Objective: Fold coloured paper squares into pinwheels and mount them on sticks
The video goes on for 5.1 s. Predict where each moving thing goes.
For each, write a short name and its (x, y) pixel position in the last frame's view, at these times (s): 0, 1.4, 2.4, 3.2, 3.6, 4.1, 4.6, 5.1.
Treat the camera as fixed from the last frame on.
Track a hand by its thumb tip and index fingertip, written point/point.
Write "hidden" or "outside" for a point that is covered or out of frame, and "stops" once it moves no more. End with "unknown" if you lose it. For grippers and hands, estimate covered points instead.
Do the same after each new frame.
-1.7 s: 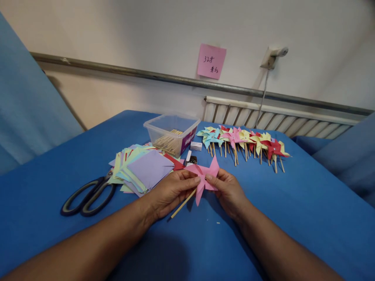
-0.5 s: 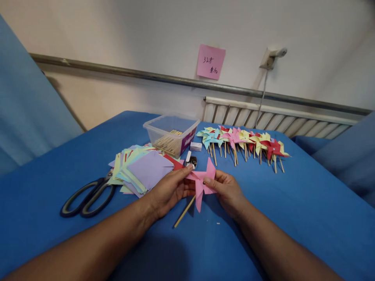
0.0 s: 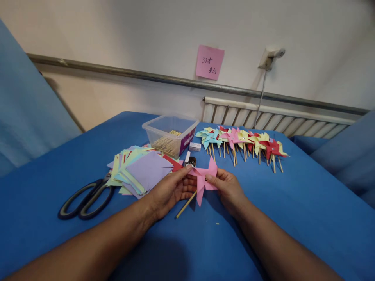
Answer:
pink paper pinwheel on a stick: (203, 179) (202, 186) (188, 171) (187, 177) (188, 177) (186, 172) (190, 172) (189, 174)
left hand: (193, 169)/(200, 179) (200, 177)/(198, 181) (189, 166)/(189, 165) (192, 173)/(189, 177) (194, 173)/(192, 177) (190, 168)/(188, 174) (190, 167)/(189, 177) (192, 172)/(191, 177)
right hand: (206, 177)/(205, 176) (202, 183)/(200, 180) (181, 201)/(187, 195) (199, 184)/(202, 191) (201, 179)/(205, 187) (182, 203)/(184, 200) (182, 201)/(186, 204) (181, 202)/(186, 207)

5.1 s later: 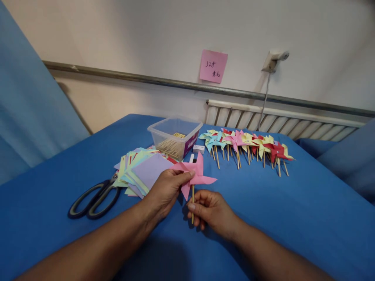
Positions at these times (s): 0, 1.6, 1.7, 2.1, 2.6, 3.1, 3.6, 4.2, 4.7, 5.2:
pink paper pinwheel on a stick: (194, 176) (196, 165) (194, 165) (228, 140) (258, 141) (258, 142) (258, 143) (261, 145) stops
purple paper square with diagonal cuts: (151, 169) (151, 169) (151, 169) (151, 169) (151, 169) (151, 169) (151, 169) (151, 169) (161, 170) (163, 171)
left hand: (197, 174)/(195, 179) (193, 166)/(191, 171) unknown
right hand: (186, 204)/(190, 209) (184, 203)/(193, 203) (185, 202)/(193, 203) (219, 168)/(221, 172) (256, 160)/(255, 165) (256, 160)/(255, 164) (257, 158)/(258, 164) (199, 195)/(202, 201) (200, 202)/(200, 206) (200, 203)/(199, 206)

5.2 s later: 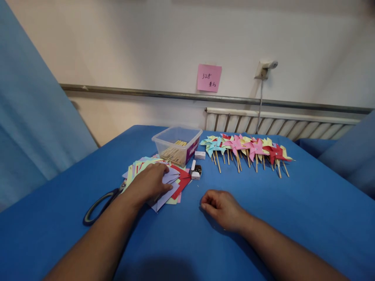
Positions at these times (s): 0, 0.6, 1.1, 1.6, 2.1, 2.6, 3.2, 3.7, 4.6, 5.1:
purple paper square with diagonal cuts: (168, 176) (160, 161) (190, 175) (203, 193) (204, 192) (203, 192) (202, 186) (211, 183) (204, 181) (206, 184)
left hand: (171, 186)/(170, 174) (161, 161)/(162, 160) (187, 167)/(183, 167) (202, 182)/(194, 187) (203, 182)/(200, 186) (203, 182)/(199, 184) (200, 177)/(198, 180) (205, 185)/(203, 189) (200, 179)/(201, 178) (202, 182)/(206, 180)
right hand: (203, 206)/(203, 209) (204, 206)/(203, 208) (206, 189)/(203, 183) (207, 188)/(207, 189) (208, 186)/(205, 191) (208, 186)/(206, 188) (206, 196)/(203, 182) (218, 177)/(219, 180) (211, 182)/(217, 190) (214, 179)/(217, 185)

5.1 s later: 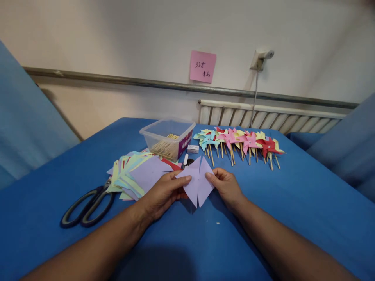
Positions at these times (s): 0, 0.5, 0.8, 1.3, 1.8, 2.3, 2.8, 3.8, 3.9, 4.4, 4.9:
purple paper square with diagonal cuts: (197, 180) (197, 185) (201, 188) (196, 188) (189, 176) stops
left hand: (193, 178)/(198, 175) (195, 182)/(197, 178) (198, 191)/(195, 196) (196, 183)/(200, 182) (187, 172)/(190, 170) (190, 175)/(194, 173) (190, 175)/(193, 172) (193, 176)/(196, 177) (193, 178)/(197, 180) (196, 181)/(199, 183) (197, 185)/(197, 185)
right hand: (206, 174)/(210, 180) (204, 177)/(210, 182) (209, 172)/(212, 177) (208, 173)/(209, 171) (205, 180)/(207, 166) (203, 180)/(204, 170) (204, 180)/(205, 170) (201, 186)/(202, 189) stops

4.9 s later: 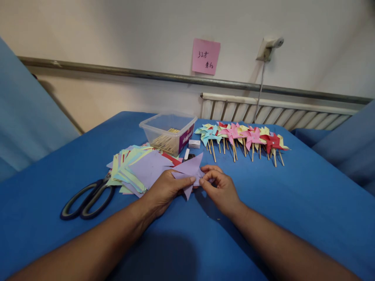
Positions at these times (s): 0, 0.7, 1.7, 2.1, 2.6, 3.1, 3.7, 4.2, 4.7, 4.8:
purple paper square with diagonal cuts: (192, 173) (197, 186) (200, 179) (198, 182) (189, 175) (192, 176) (192, 178) stops
left hand: (197, 180)/(198, 180) (196, 190)/(198, 188) (199, 180)/(204, 177) (199, 183)/(201, 182) (191, 176)/(195, 171) (196, 180)/(197, 178) (198, 181)/(197, 182) (200, 184)/(198, 184) stops
right hand: (202, 181)/(202, 185) (215, 166)/(211, 163) (202, 177)/(207, 172) (199, 179)/(203, 174) (196, 195)/(192, 190) (201, 184)/(203, 189) (201, 188)/(204, 192) stops

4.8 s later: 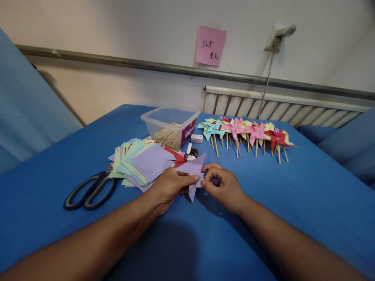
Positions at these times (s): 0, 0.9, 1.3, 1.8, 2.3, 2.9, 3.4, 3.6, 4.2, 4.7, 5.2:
purple paper square with diagonal cuts: (195, 174) (193, 174) (199, 191) (200, 196) (208, 168) (217, 157) (214, 156) (211, 154) (212, 155) (212, 156) (212, 158)
left hand: (202, 178)/(200, 178) (201, 179)/(200, 179) (201, 196)/(202, 196) (197, 200)/(199, 202) (207, 168)/(203, 169) (219, 157)/(214, 157) (215, 156)/(212, 156) (211, 154)/(210, 151) (214, 157)/(211, 156) (216, 157)/(213, 155) (217, 158)/(215, 157)
right hand: (203, 183)/(207, 187) (202, 181)/(206, 178) (198, 188)/(201, 176) (198, 192)/(199, 182) (209, 166)/(213, 162) (220, 152)/(221, 150) (220, 156)/(223, 143) (221, 167)/(214, 149) (218, 159)/(218, 163) (218, 160)/(220, 163) (218, 159)/(221, 164)

